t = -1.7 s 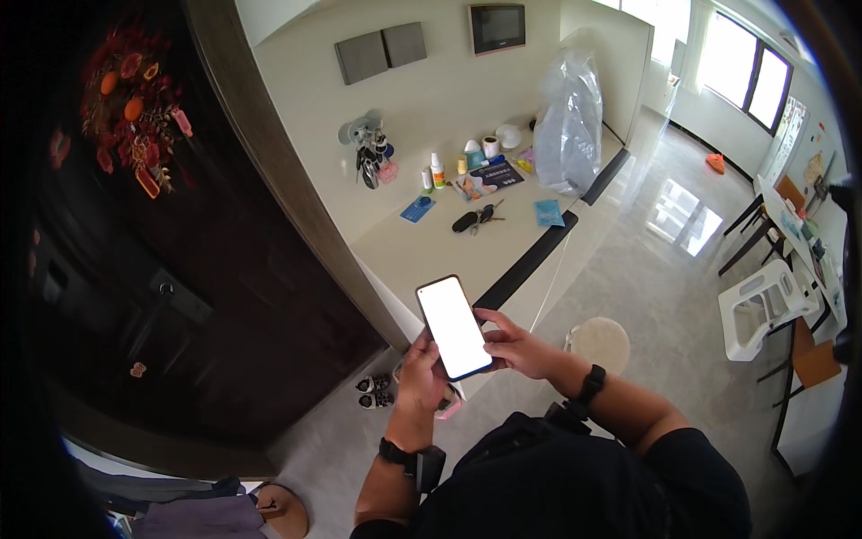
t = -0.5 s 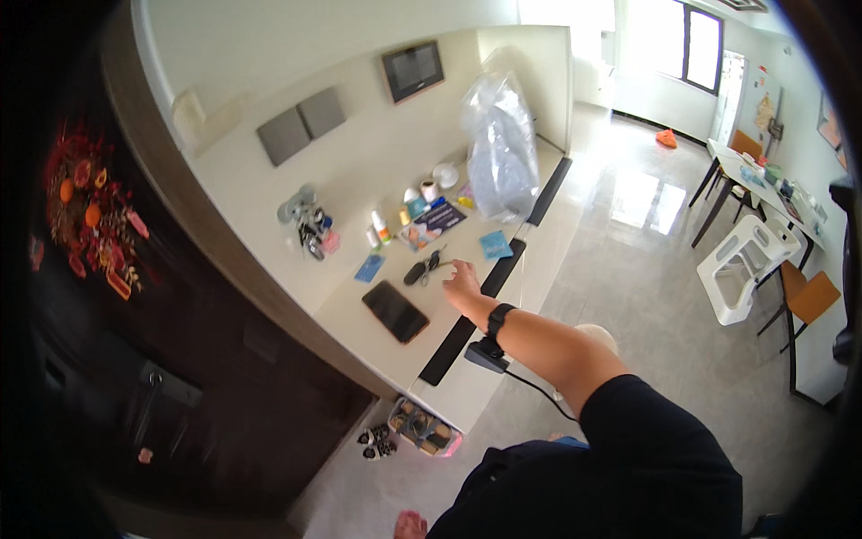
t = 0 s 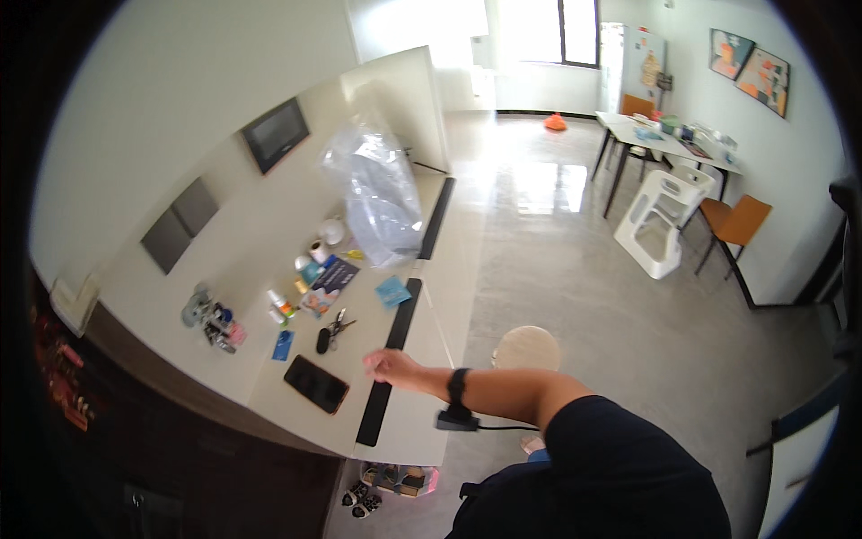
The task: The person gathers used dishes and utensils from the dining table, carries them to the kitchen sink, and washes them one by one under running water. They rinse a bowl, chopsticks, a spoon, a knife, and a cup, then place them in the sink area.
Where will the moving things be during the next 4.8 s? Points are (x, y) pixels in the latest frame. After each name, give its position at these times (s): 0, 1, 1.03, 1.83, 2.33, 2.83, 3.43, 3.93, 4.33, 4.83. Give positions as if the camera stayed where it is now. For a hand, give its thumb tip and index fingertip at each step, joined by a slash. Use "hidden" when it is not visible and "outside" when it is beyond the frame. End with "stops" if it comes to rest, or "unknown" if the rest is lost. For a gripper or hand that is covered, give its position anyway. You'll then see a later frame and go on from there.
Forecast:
left hand: (422, 489)/(425, 486) (613, 344)/(607, 346) (614, 338)/(608, 340) (630, 112)/(631, 112) (595, 99)/(596, 97) (564, 95)/(564, 93) (593, 84)/(594, 84) (602, 78)/(602, 81) (594, 79)/(595, 79) (600, 86)/(599, 88)
right hand: (374, 373)/(370, 366) (687, 384)/(682, 390) (687, 378)/(682, 385) (651, 136)/(644, 136) (610, 109)/(603, 109) (581, 96)/(580, 97) (606, 85)/(604, 85) (620, 81)/(619, 79) (611, 81)/(614, 82) (605, 105)/(606, 107)

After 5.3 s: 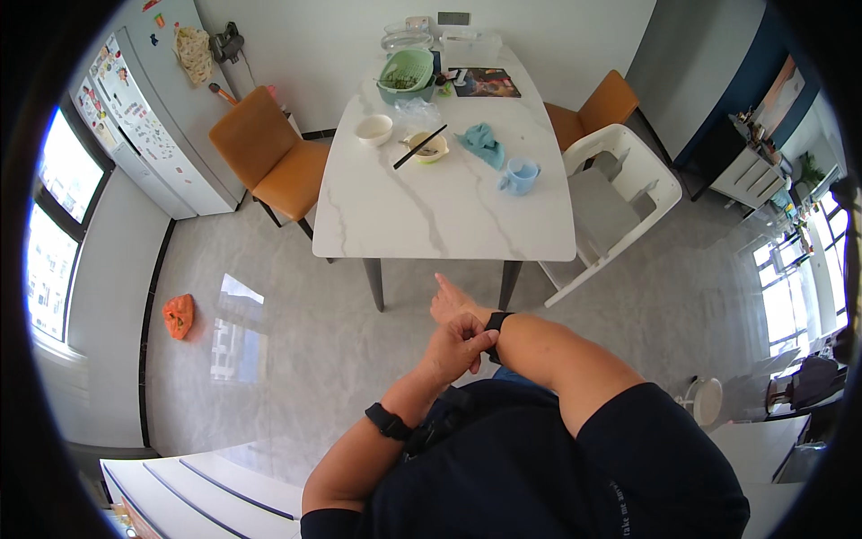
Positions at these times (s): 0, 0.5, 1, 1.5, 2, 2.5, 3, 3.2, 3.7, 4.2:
white bowl: (373, 131) (373, 131) (373, 131) (373, 131) (372, 135) (377, 176) (383, 176) (384, 183) (358, 184) (303, 265)
pale yellow bowl with handle and spout: (427, 147) (427, 147) (427, 147) (427, 147) (428, 150) (407, 149) (383, 177) (384, 186) (354, 191) (301, 272)
metal spoon: (420, 148) (420, 148) (420, 148) (420, 148) (421, 156) (398, 149) (375, 174) (374, 178) (348, 182) (295, 266)
pair of black chopsticks: (420, 146) (420, 146) (420, 146) (423, 150) (459, 146) (438, 132) (404, 153) (445, 149) (557, 160) (522, 161)
light blue two-handled cup: (520, 177) (520, 177) (520, 177) (520, 177) (520, 177) (520, 177) (520, 177) (520, 177) (520, 177) (504, 187)
left hand: (493, 334)/(485, 338) (485, 259)/(482, 242) (380, 199)/(383, 197) (353, 145)/(350, 153) (362, 146)/(361, 141) (366, 186)/(364, 182) (378, 185)/(375, 186) (382, 188)/(380, 191) (358, 200)/(357, 193) (305, 279)/(306, 273)
right hand: (444, 318)/(450, 311) (410, 250)/(411, 249) (419, 184)/(419, 185) (404, 162)/(407, 170) (444, 156)/(453, 163) (425, 154)/(427, 162) (400, 176)/(413, 181) (437, 171)/(444, 186) (537, 176)/(542, 185) (520, 185)/(523, 191)

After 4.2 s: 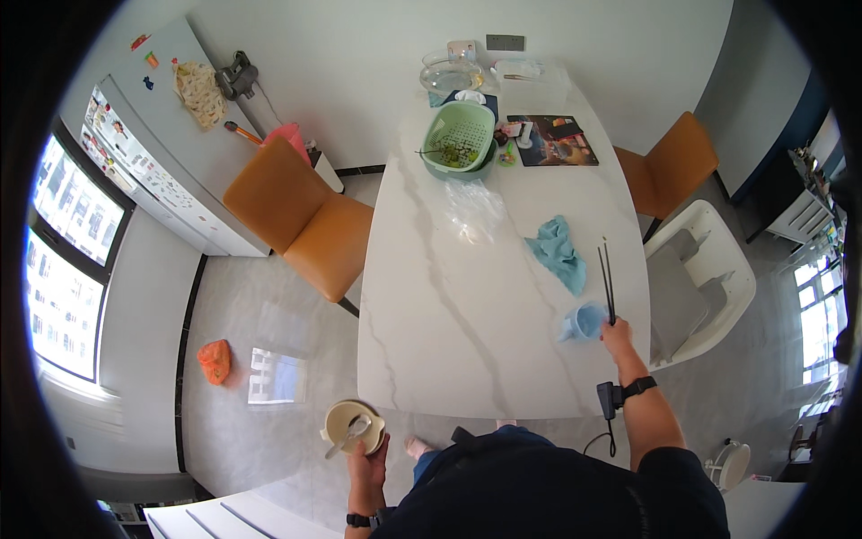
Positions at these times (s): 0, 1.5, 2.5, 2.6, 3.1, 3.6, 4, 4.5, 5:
white bowl: (356, 427) (206, 491) (130, 478) (132, 487) (144, 528) outside hidden hidden hidden
pale yellow bowl with handle and spout: (353, 426) (207, 493) (133, 480) (135, 489) (146, 529) outside hidden hidden hidden
metal spoon: (347, 435) (209, 495) (133, 482) (135, 490) (146, 530) outside hidden hidden hidden
pair of black chopsticks: (607, 283) (145, 369) (119, 428) (119, 445) (127, 490) hidden hidden hidden hidden
light blue two-handled cup: (585, 323) (160, 382) (128, 430) (128, 446) (135, 491) outside hidden hidden hidden
left hand: (359, 439)/(359, 426) (217, 493)/(218, 494) (136, 480)/(139, 480) (138, 489)/(142, 490) (148, 528)/(151, 529) outside unknown
right hand: (603, 319)/(604, 323) (162, 368)/(166, 369) (127, 422)/(128, 422) (127, 439)/(129, 438) (132, 485)/(134, 484) (147, 537)/(148, 536) unknown

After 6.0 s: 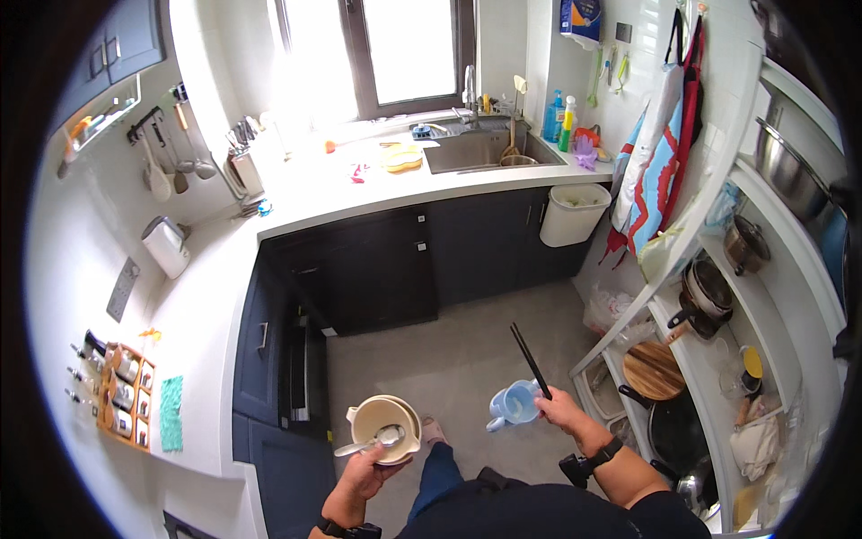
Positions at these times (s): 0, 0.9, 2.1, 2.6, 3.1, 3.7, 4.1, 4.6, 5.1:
white bowl: (387, 429) (439, 131) (450, 155) (449, 125) (391, 128) (345, 142) (318, 143) (328, 124) (351, 106)
pale yellow bowl with handle and spout: (382, 430) (437, 130) (449, 153) (447, 125) (390, 127) (344, 141) (316, 142) (327, 123) (350, 105)
metal spoon: (370, 441) (424, 161) (447, 179) (450, 148) (373, 168) (333, 165) (303, 172) (313, 164) (338, 156)
pair of black chopsticks: (531, 361) (526, 175) (495, 148) (496, 137) (466, 135) (423, 148) (372, 152) (367, 147) (439, 152)
light blue two-handled cup: (516, 403) (508, 202) (487, 166) (484, 156) (460, 158) (418, 170) (367, 175) stops
left hand: (379, 441)/(390, 434) (431, 160)/(437, 167) (448, 185)/(452, 189) (450, 156)/(451, 156) (379, 166)/(381, 173) (340, 165)/(339, 170) (308, 172)/(313, 178) (317, 160)/(324, 166) (340, 152)/(348, 159)
right hand: (536, 401)/(535, 399) (522, 195)/(521, 198) (496, 156)/(498, 161) (493, 147)/(493, 149) (469, 147)/(468, 149) (424, 158)/(426, 162) (373, 165)/(377, 168) (367, 156)/(375, 165) (435, 154)/(438, 156)

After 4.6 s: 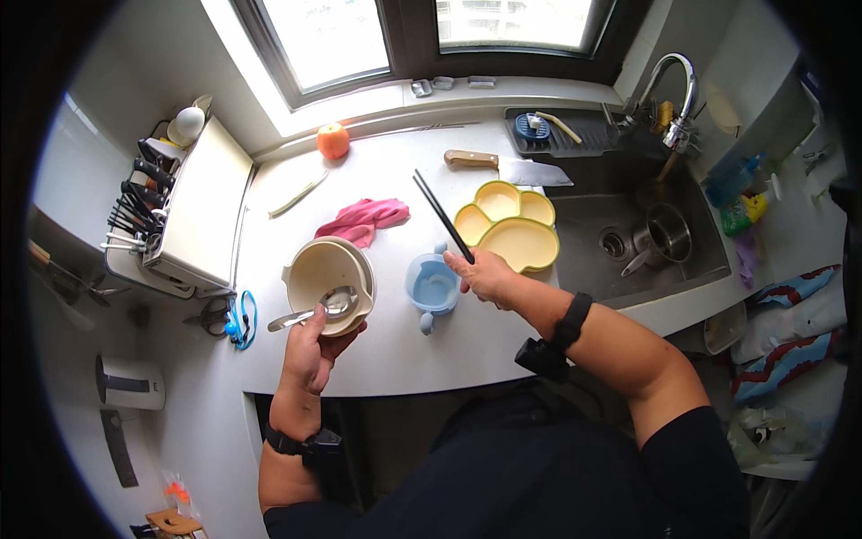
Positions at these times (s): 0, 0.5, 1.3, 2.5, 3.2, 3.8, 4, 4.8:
white bowl: (334, 284) (411, 306) (360, 320) (351, 313) stops
pale yellow bowl with handle and spout: (327, 286) (405, 308) (355, 317) (347, 307) stops
metal spoon: (314, 309) (389, 325) (349, 342) hidden hidden hidden hidden hidden
pair of black chopsticks: (444, 218) (599, 244) (581, 292) outside outside outside outside outside
left hand: (321, 302)/(342, 298) (387, 321)/(410, 320) (354, 327)/(361, 321) outside outside unknown
right hand: (449, 258)/(464, 275) (594, 257)/(591, 248) (612, 322)/(595, 310) outside outside outside outside outside

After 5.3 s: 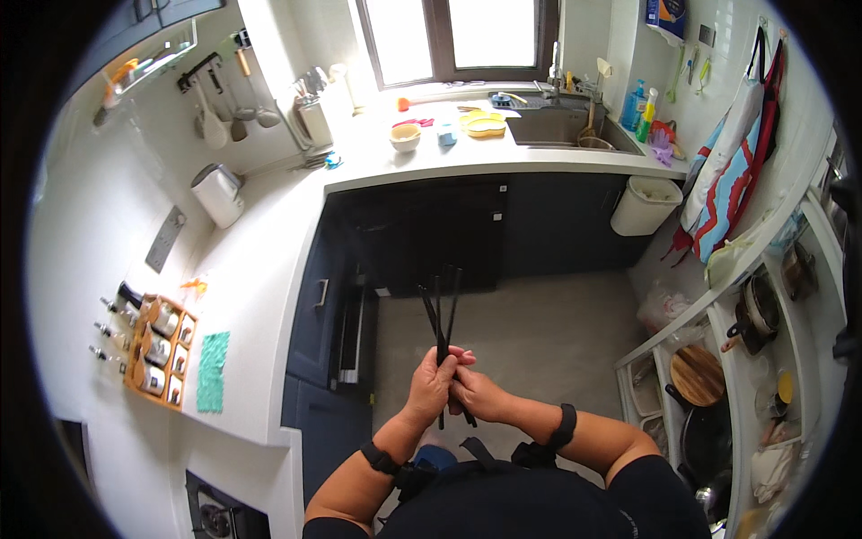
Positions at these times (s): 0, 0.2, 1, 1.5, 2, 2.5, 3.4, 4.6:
white bowl: (405, 141) (405, 141) (405, 141) (405, 141) (405, 141) (405, 141) (405, 141) (548, 123)
pale yellow bowl with handle and spout: (405, 133) (405, 133) (405, 133) (405, 133) (405, 133) (405, 133) (405, 133) (543, 125)
metal spoon: hidden hidden (407, 131) (407, 131) (407, 131) (407, 131) (407, 131) (539, 116)
pair of black chopsticks: (439, 344) (454, 275) (637, 207) (604, 126) (613, 131) (637, 147) (607, 135) (567, 159)
pair of black chopsticks: (444, 344) (443, 240) (614, 156) (582, 79) (593, 88) (618, 109) (582, 98) (571, 130)
light blue two-handled cup: (446, 135) (446, 135) (446, 135) (450, 123) (544, 126) (543, 165) (546, 149) (546, 149)
left hand: (452, 353)/(460, 351) (464, 267)/(469, 272) (446, 148)/(430, 150) (441, 136)/(441, 140) (538, 130)/(537, 135) (539, 175)/(532, 176) (418, 137)/(418, 145) (544, 125)/(539, 126)
right hand: (444, 380)/(442, 381) (480, 283)/(479, 272) (650, 180)/(647, 185) (597, 128)/(595, 131) (608, 132)/(607, 136) (632, 147)/(631, 152) (603, 138)/(604, 141) (565, 160)/(563, 162)

